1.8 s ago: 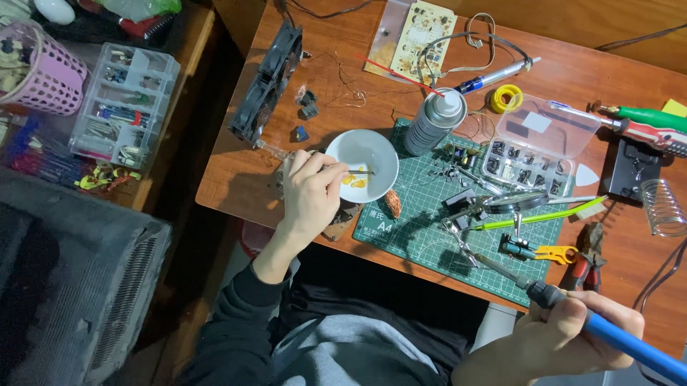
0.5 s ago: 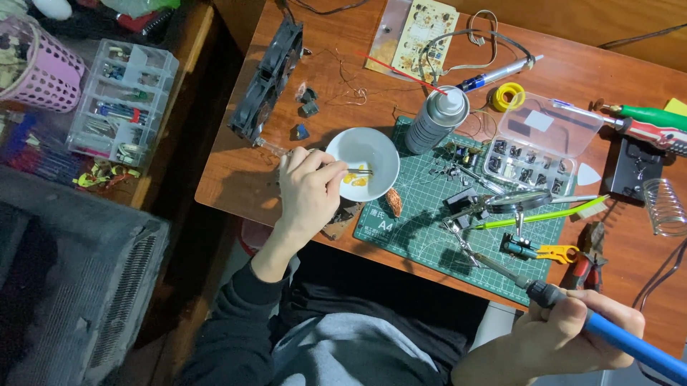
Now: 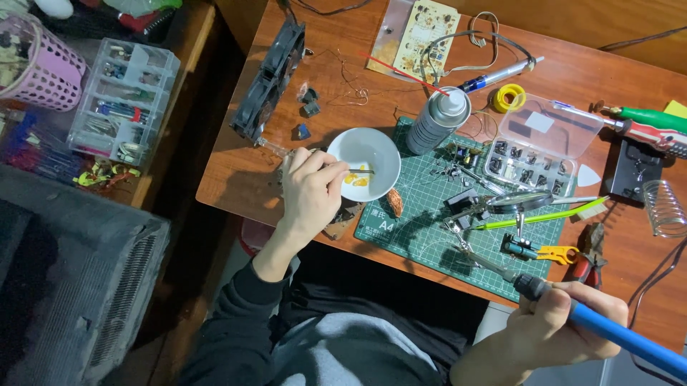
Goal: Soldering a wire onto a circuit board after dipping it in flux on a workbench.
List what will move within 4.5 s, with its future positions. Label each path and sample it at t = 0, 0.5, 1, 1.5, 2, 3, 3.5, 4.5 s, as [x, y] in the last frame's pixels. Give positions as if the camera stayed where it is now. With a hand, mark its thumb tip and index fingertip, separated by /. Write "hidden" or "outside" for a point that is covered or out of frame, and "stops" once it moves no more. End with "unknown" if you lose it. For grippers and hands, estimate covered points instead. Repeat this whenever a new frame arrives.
blue soldering iron: [582, 315] [582, 315] [557, 304] [558, 304] [558, 305] [558, 305] [567, 310] [648, 362]
metal tweezers: [350, 170] [348, 171] [342, 174] [334, 171] [335, 172] [335, 174] [336, 175] [462, 245]
left hand: [343, 167]/[348, 167] [340, 170]/[345, 169] [333, 169]/[336, 172] [323, 165]/[327, 171] [323, 166]/[328, 176] [321, 169]/[328, 177] [327, 169]/[330, 176] [460, 239]/[462, 239]
right hand: [566, 288]/[565, 291] [567, 290]/[566, 292] [532, 277]/[533, 278] [532, 279]/[536, 278] [533, 280]/[535, 279] [534, 280]/[537, 280] [546, 282]/[548, 285] [639, 333]/[629, 337]

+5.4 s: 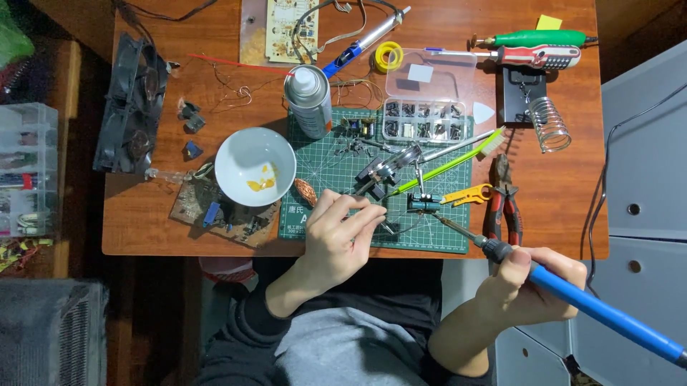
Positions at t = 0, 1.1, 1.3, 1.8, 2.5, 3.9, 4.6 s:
right hand: [524, 250]/[529, 255] [524, 255]/[529, 259] [525, 255]/[530, 258] [524, 258]/[530, 260] [520, 254]/[526, 257] [507, 250]/[515, 252] [509, 250]/[515, 253]

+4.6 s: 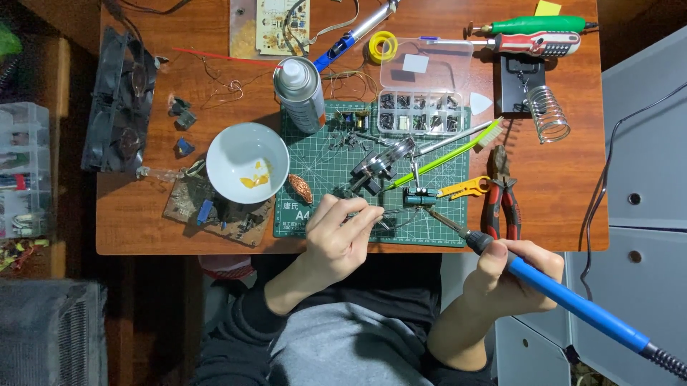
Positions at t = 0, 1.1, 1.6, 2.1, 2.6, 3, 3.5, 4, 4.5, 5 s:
right hand: [502, 243]/[509, 246] [503, 246]/[513, 247] [504, 246]/[512, 248] [503, 248]/[513, 249] [504, 248]/[512, 249] [500, 249]/[510, 249] [499, 247]/[508, 248] [485, 240]/[497, 239] stops

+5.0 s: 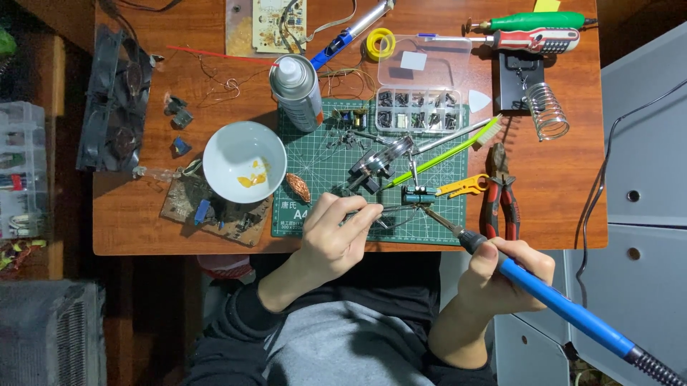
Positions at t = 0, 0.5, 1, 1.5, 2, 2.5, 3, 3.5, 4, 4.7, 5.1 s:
blue soldering iron: [524, 277] [526, 280] [527, 281] [525, 279] [526, 279] [525, 277] [529, 281] [530, 284] [528, 283] [531, 284] [536, 285]
metal tweezers: [381, 209] [381, 209] [379, 212] [362, 226] [378, 219] [389, 209] [392, 207] [391, 207] [392, 207] [391, 208] [387, 211]
left hand: [374, 209]/[381, 210] [376, 209]/[378, 207] [376, 213]/[375, 208] [356, 230]/[361, 223] [387, 227]/[390, 227] [410, 218]/[399, 222] [409, 218]/[401, 222] [409, 217]/[402, 223] [409, 216]/[401, 221] [409, 217]/[402, 221] [421, 225]/[401, 223]
right hand: [481, 243]/[495, 239] [497, 248]/[508, 251] [499, 248]/[508, 250] [498, 246]/[508, 250] [491, 246]/[503, 241] [487, 245]/[498, 242] [491, 248]/[502, 243] [496, 250]/[506, 244] [490, 249]/[507, 242] [497, 251]/[508, 243] [508, 256]/[518, 255]

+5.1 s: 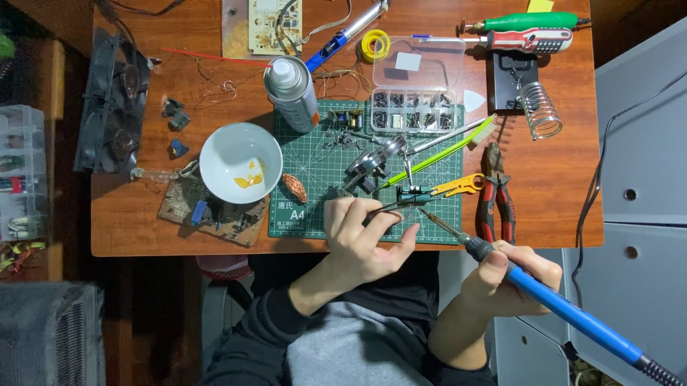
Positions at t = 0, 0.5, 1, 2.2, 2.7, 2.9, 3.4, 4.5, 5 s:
metal tweezers: [381, 210] [318, 224] [332, 179] stops
left hand: [415, 224]/[395, 222] [340, 247]/[327, 254] [344, 244]/[343, 243] [407, 198]/[416, 186] [407, 198]/[419, 181] [407, 201]/[415, 176] [405, 202]/[412, 176] [398, 218]/[384, 224] [406, 217]/[399, 205]
right hand: [501, 255]/[512, 253] [503, 253]/[513, 255] [499, 250]/[510, 244] [499, 245]/[509, 238] [503, 247]/[513, 239] [503, 249]/[512, 249] [501, 249]/[511, 250] [497, 249]/[507, 250] [505, 250]/[513, 250]

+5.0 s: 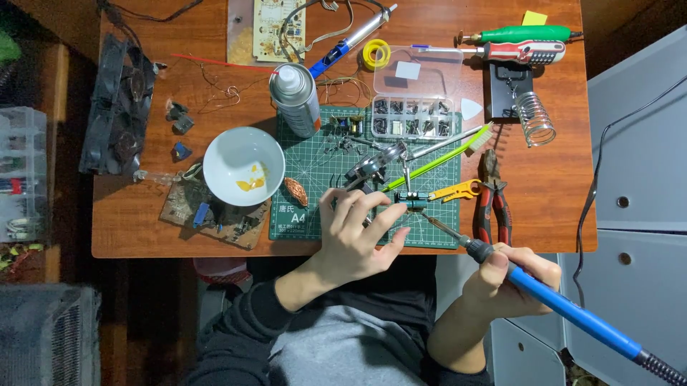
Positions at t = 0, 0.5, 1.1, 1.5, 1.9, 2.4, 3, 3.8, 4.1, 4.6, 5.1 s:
left hand: [406, 221]/[400, 209] [404, 208]/[412, 189] [394, 205]/[417, 186] [405, 216]/[396, 207] [409, 220]/[387, 217] [404, 221]/[388, 226] [401, 217]/[387, 227] [400, 207]/[403, 214] [399, 207]/[401, 211] [394, 206]/[399, 204] [397, 210]/[397, 213]

